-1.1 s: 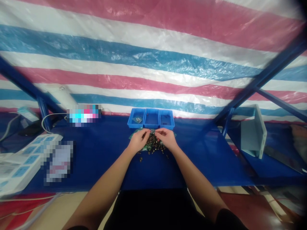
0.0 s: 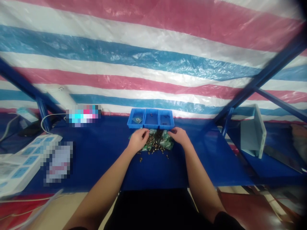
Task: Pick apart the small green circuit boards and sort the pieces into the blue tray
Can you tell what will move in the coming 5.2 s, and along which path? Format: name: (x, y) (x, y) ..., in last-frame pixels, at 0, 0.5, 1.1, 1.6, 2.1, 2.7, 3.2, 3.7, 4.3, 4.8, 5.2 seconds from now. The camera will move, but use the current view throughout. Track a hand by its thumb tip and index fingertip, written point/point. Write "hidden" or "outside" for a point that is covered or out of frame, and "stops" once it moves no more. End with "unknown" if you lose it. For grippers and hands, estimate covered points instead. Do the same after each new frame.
small green circuit board: (166, 135) (167, 134) (155, 133) (153, 133) stops
left hand: (149, 133)/(150, 132) (149, 134)/(150, 133) (151, 135)/(152, 129) (151, 134)/(150, 127) (150, 133)/(149, 127) (149, 132)/(148, 128) (149, 132)/(148, 131) (149, 133)/(149, 131) (149, 133)/(149, 132) (148, 132)/(146, 130) (148, 132)/(146, 126)
right hand: (169, 132)/(172, 131) (169, 131)/(169, 127) (159, 133)/(158, 128) (158, 133)/(158, 129) (157, 132)/(157, 128) (156, 133)/(156, 132) (157, 133)/(157, 133) (158, 132)/(156, 131) (157, 133)/(158, 133) (157, 133)/(157, 129) (157, 132)/(156, 133)

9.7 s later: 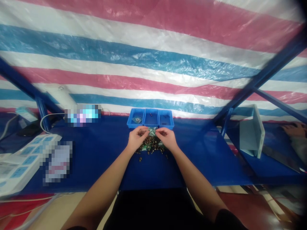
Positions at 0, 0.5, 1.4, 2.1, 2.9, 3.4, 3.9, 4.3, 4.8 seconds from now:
left hand: (149, 133)/(148, 129) (151, 137)/(151, 135) (149, 133)/(149, 131) (149, 133)/(148, 132) (148, 133)/(148, 132) (149, 133)/(149, 131) (150, 133)/(148, 133) (149, 133)/(147, 130) (149, 132)/(149, 131)

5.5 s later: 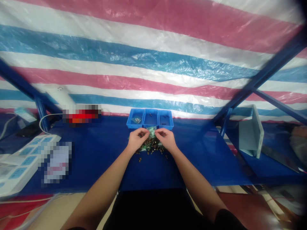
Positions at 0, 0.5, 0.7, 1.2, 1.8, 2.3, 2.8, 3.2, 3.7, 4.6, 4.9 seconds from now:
small green circuit board: (152, 132) (152, 132) (152, 132) (152, 134) (142, 120) (138, 119) stops
small dark electronic component: hidden hidden hidden hidden hidden hidden (152, 139) (152, 137) (152, 134) stops
left hand: (149, 134)/(149, 133) (150, 134)/(147, 127) (150, 135)/(149, 129) (151, 136)/(151, 136) (140, 125)/(140, 124) (140, 127)/(141, 126) (144, 131)/(146, 130) (147, 133)/(148, 131) (152, 137)/(152, 137) (151, 135)/(152, 134) (151, 135)/(152, 133)
right hand: (157, 133)/(155, 132) (157, 133)/(155, 133) (157, 132)/(157, 131) (156, 133)/(157, 129) (160, 130)/(159, 126) (152, 141)/(150, 138) (153, 139)/(152, 139) (155, 139)/(152, 139) (154, 136)/(153, 132) stops

